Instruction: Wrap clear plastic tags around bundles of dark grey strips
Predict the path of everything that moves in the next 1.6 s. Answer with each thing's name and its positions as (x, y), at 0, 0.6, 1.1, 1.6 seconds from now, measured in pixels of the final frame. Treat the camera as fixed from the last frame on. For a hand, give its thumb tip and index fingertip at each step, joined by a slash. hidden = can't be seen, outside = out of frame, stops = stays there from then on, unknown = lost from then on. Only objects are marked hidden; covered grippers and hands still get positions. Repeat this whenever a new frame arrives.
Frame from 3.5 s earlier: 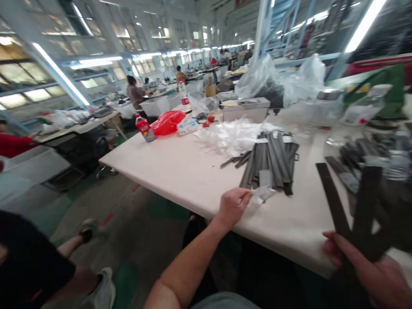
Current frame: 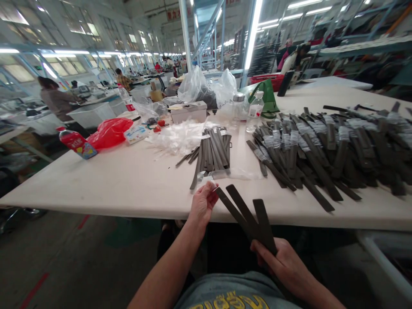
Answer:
bunch of dark grey strips: (259, 232) (242, 226) (235, 216) (226, 211)
clear plastic tag: (209, 183) (210, 188) (208, 189) (206, 191)
left hand: (209, 182)/(211, 185) (212, 194)/(212, 192) unknown
right hand: (253, 241)/(255, 256) (248, 242)/(250, 252) (238, 221)/(233, 227) (230, 219)/(227, 226)

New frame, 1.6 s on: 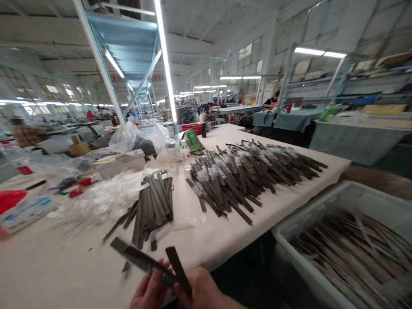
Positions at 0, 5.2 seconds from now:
bunch of dark grey strips: (171, 276) (208, 205)
right hand: (174, 288)/(176, 299) (206, 211)/(204, 214)

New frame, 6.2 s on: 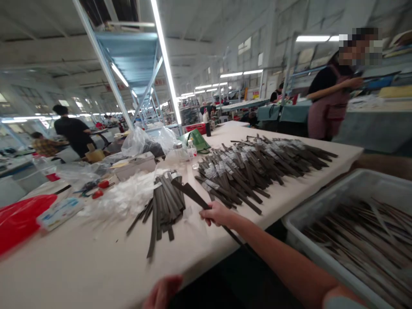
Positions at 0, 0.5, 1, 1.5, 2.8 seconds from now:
bunch of dark grey strips: (205, 206) (203, 210) (204, 208) (212, 216) (220, 247)
clear plastic tag: hidden (209, 233) (202, 235) (197, 230) (180, 222)
left hand: (178, 257)/(175, 249) (203, 240)/(199, 231) (214, 242)/(216, 244) (211, 241)/(209, 248) (191, 223)/(194, 226)
right hand: (203, 214)/(204, 220) (202, 224)/(207, 228) (204, 225)/(208, 228) (212, 225)/(212, 233) (221, 254)/(222, 271)

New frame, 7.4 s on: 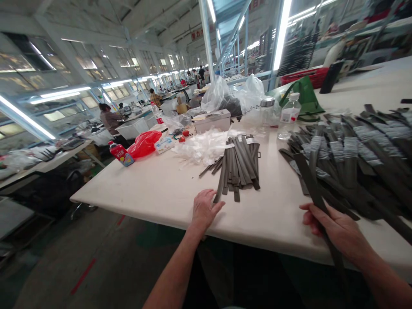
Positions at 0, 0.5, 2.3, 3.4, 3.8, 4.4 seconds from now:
bunch of dark grey strips: (319, 202) (314, 194) (320, 200) (290, 166) (333, 217) (345, 256)
clear plastic tag: hidden hidden (304, 212) (285, 211) (251, 189) (256, 187)
left hand: (221, 201)/(217, 191) (205, 162)/(202, 162) unknown
right hand: (307, 203)/(301, 208) (308, 205)/(300, 211) (313, 198)/(309, 209) (284, 172)/(285, 180) (344, 219)/(333, 236) (354, 278)/(353, 289)

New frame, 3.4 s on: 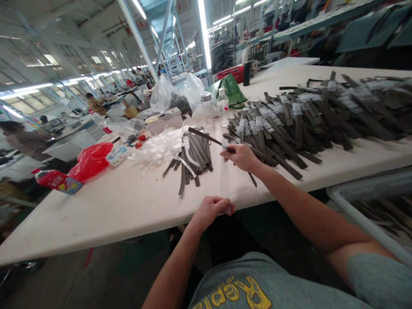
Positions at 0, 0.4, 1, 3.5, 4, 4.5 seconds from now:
bunch of dark grey strips: (223, 146) (252, 173) (263, 195) (220, 191) (220, 194) (227, 173)
clear plastic tag: (225, 180) (203, 172) (206, 170) hidden (225, 198) (228, 173)
left hand: (230, 198)/(233, 206) (205, 174)/(208, 181) (209, 168)/(203, 172) (204, 175)/(203, 173) (203, 174)/(204, 173) (204, 196)/(204, 191)
right hand: (220, 152)/(224, 157) (256, 172)/(255, 185) (267, 206)/(269, 213) unknown

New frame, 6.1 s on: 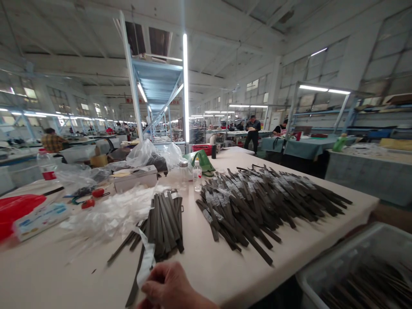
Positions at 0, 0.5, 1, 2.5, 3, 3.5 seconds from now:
clear plastic tag: (145, 268) (157, 283) (180, 292) hidden hidden outside
thick bunch of dark grey strips: hidden hidden hidden (176, 214) (220, 274) (197, 275)
right hand: (142, 289)/(146, 292) (162, 307)/(165, 307) (175, 287)/(180, 298) (176, 218)/(178, 216) (227, 291)/(222, 294) outside

